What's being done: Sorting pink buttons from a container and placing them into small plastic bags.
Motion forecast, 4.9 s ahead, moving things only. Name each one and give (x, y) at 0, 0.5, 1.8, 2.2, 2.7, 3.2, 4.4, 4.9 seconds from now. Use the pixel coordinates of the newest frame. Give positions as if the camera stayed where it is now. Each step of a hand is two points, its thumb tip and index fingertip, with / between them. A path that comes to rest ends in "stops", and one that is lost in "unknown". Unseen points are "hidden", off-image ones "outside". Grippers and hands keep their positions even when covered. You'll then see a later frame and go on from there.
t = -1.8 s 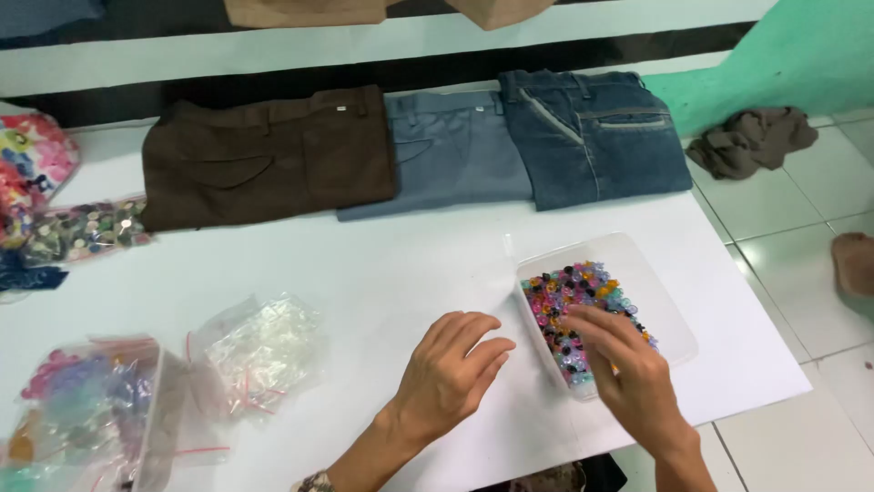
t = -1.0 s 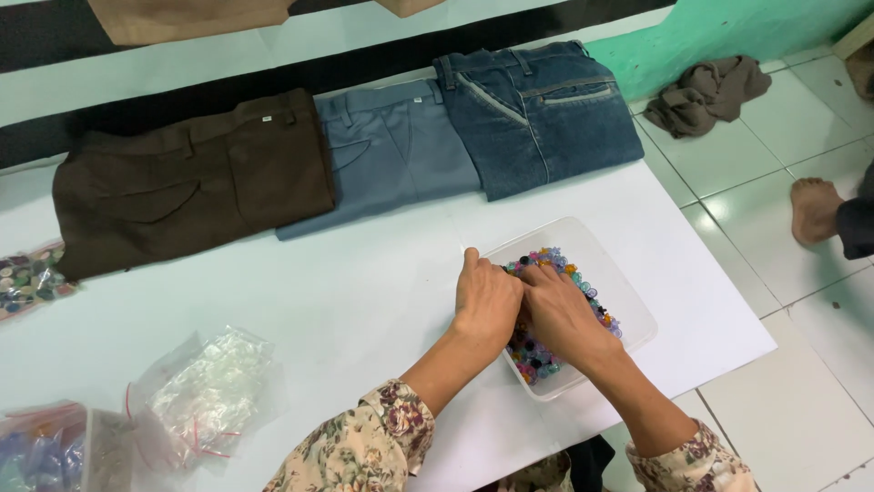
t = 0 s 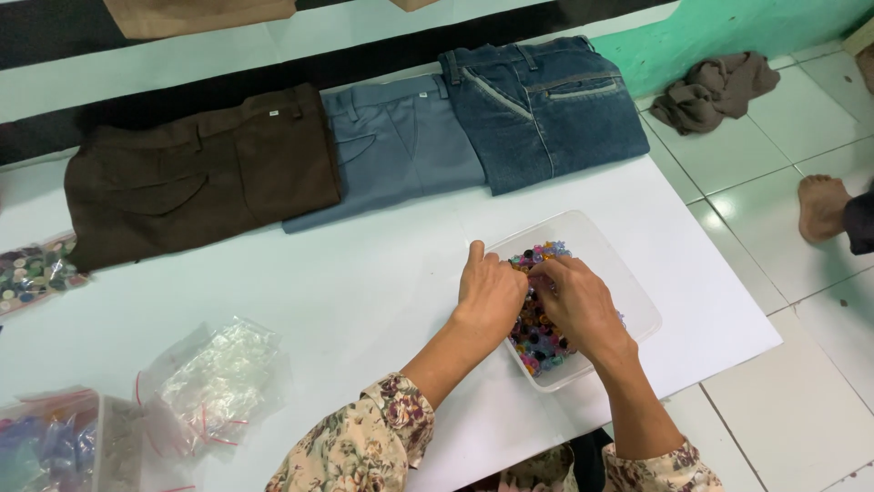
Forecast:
pink button: hidden hidden (380, 337) (364, 347) stops
left hand: (501, 289)/(504, 296) (496, 296)/(500, 305) (377, 331)/(373, 325) (504, 289)/(504, 294) (507, 280)/(511, 286) (509, 278)/(512, 282) (372, 371)/(364, 363) (480, 325)/(480, 325)
right hand: (541, 285)/(531, 276) (545, 279)/(538, 270) (396, 340)/(390, 330) (540, 285)/(538, 277) (549, 295)/(541, 284) (541, 292)/(540, 285) (403, 371)/(402, 366) (538, 315)/(533, 308)

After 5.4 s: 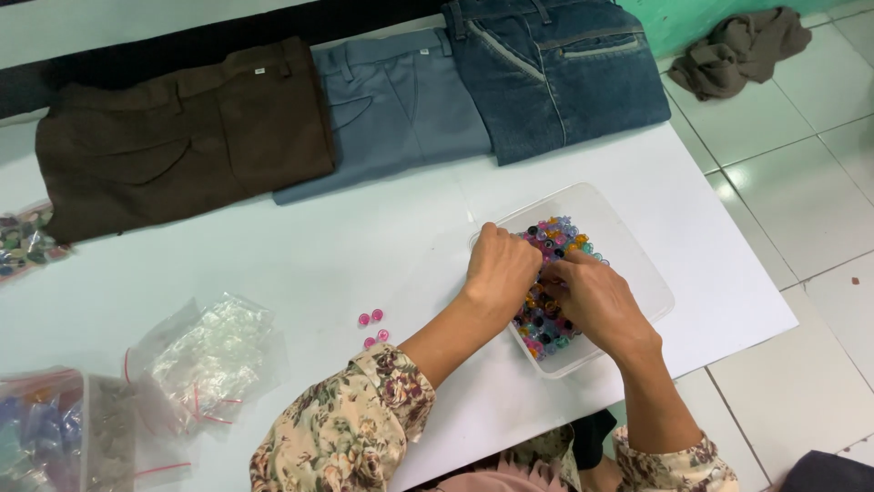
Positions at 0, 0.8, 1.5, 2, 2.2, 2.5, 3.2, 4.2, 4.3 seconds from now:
pink button: hidden (413, 328) (372, 375) stops
pink button: hidden (493, 302) (384, 369) stops
left hand: (503, 269)/(508, 274) (411, 331)/(408, 327) (378, 378)/(363, 375) (384, 375)/(371, 374) (457, 357)/(446, 348) (506, 310)/(511, 313) (493, 275)/(496, 280) (497, 273)/(503, 278) (496, 274)/(504, 280)
right hand: (562, 295)/(551, 280) (500, 314)/(490, 296) (390, 370)/(383, 362) (413, 400)/(404, 386) (521, 354)/(510, 341) (555, 327)/(549, 319) (558, 322)/(548, 313) (567, 286)/(556, 273) (567, 286)/(556, 273)

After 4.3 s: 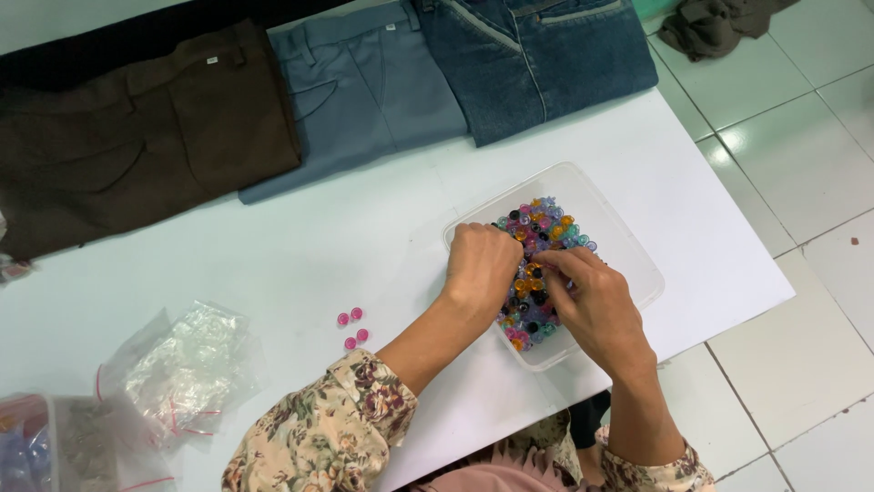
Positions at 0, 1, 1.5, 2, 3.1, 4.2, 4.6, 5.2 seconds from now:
left hand: (478, 262)/(487, 267) (358, 409)/(358, 391) (372, 413)/(356, 402) (409, 386)/(407, 374) (493, 285)/(500, 286) (371, 442)/(359, 445) (376, 444)/(358, 436) outside
right hand: (549, 273)/(537, 259) (415, 407)/(399, 396) (383, 405)/(369, 394) (470, 388)/(460, 372) (534, 314)/(536, 306) (390, 428)/(384, 418) (389, 426)/(382, 411) (232, 478)/(216, 475)

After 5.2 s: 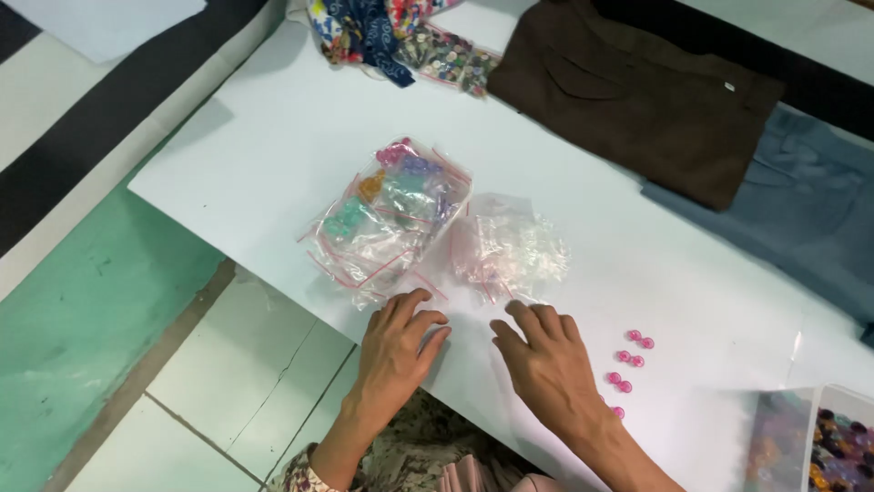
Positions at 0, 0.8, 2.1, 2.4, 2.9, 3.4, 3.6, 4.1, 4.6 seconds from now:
small clear zip bag: hidden (504, 335) (677, 331) (667, 334) (661, 297) (658, 293) (659, 297) (657, 323) (658, 319)
pink button: (634, 335) (634, 335) (634, 335) (634, 335) (634, 335) (640, 338) (642, 339) (692, 337) hidden
pink button: (646, 343) (646, 343) (646, 343) (646, 343) (646, 343) (665, 343) (674, 343) (699, 343) hidden
left hand: (444, 331)/(440, 323) (467, 339)/(449, 295) (678, 318)/(665, 321) (673, 364)/(705, 314) (680, 329)/(685, 285) (676, 325)/(681, 282) (676, 329)/(682, 286) (672, 356)/(689, 312) (670, 352)/(688, 308)
right hand: (500, 338)/(501, 326) (540, 387)/(521, 346) (666, 340)/(678, 344) (680, 354)/(683, 359) (692, 335)/(693, 320) (642, 348)/(634, 333) (644, 346)/(635, 333) (686, 343)/(701, 330) (693, 345)/(705, 329)

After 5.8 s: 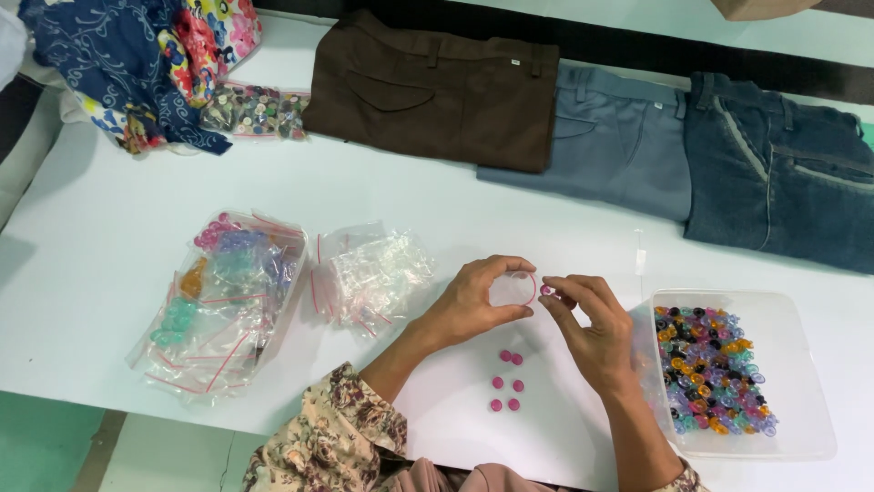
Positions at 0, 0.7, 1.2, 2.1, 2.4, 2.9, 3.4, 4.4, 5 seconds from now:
small clear zip bag: (512, 290) (500, 272) (506, 274) (523, 304) (516, 290) (515, 288) (523, 299) (518, 292) (524, 299)
pink button: (497, 383) (497, 383) (497, 383) (497, 383) (497, 383) (501, 382) (557, 325) hidden hidden
pink button: (518, 385) (518, 385) (518, 385) (518, 385) (518, 385) (539, 358) (564, 327) hidden hidden
pink button: (496, 405) (496, 405) (496, 405) (496, 405) (496, 405) (496, 405) (496, 405) (496, 405) (562, 328)
pink button: (513, 405) (513, 405) (513, 405) (513, 405) (513, 405) (513, 405) (513, 405) (513, 405) (571, 331)
left hand: (531, 315)/(532, 270) (519, 295)/(517, 250) (528, 297)/(525, 258) (542, 332)/(549, 289) (535, 316)/(539, 276) (533, 313)/(536, 275) (540, 326)/(546, 287) (535, 316)/(539, 278) (540, 325)/(545, 286)
right hand: (544, 297)/(548, 280) (540, 303)/(542, 289) (511, 363)/(499, 353) (549, 319)/(547, 300) (549, 329)/(551, 310) (508, 389)/(496, 374) (563, 335)/(559, 318) (504, 419)/(498, 385) (560, 335)/(558, 317)

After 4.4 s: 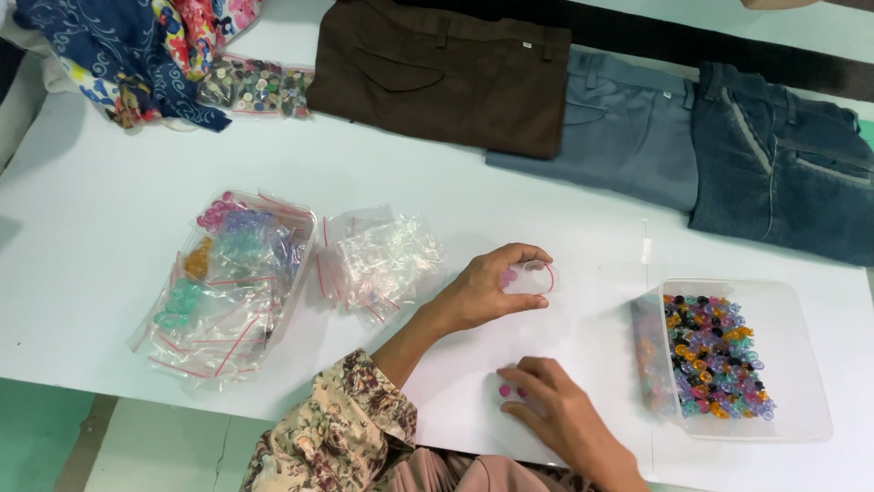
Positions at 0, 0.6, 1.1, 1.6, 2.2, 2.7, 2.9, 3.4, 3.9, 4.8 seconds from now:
small clear zip bag: (527, 279) (533, 286) (529, 286) (526, 279) (529, 271) (546, 260) (554, 258) (560, 255) (563, 257) (564, 267)
pink button: (504, 391) (574, 316) hidden hidden hidden hidden hidden hidden hidden hidden
pink button: (522, 392) (582, 319) hidden hidden hidden hidden hidden hidden hidden hidden
left hand: (544, 304)/(548, 265) (550, 312)/(554, 274) (547, 314)/(551, 274) (542, 279)/(549, 252) (524, 243)/(552, 239) (542, 285)/(546, 260) (546, 296)/(545, 264) (539, 293)/(535, 281) (541, 297)/(529, 295) (550, 308)/(539, 296)
right hand: (508, 406)/(502, 372) (569, 323)/(568, 304) (561, 302)/(556, 286) (583, 264)/(580, 250) (521, 298)/(526, 284) (548, 277)/(545, 265) (557, 272)/(553, 275) stops

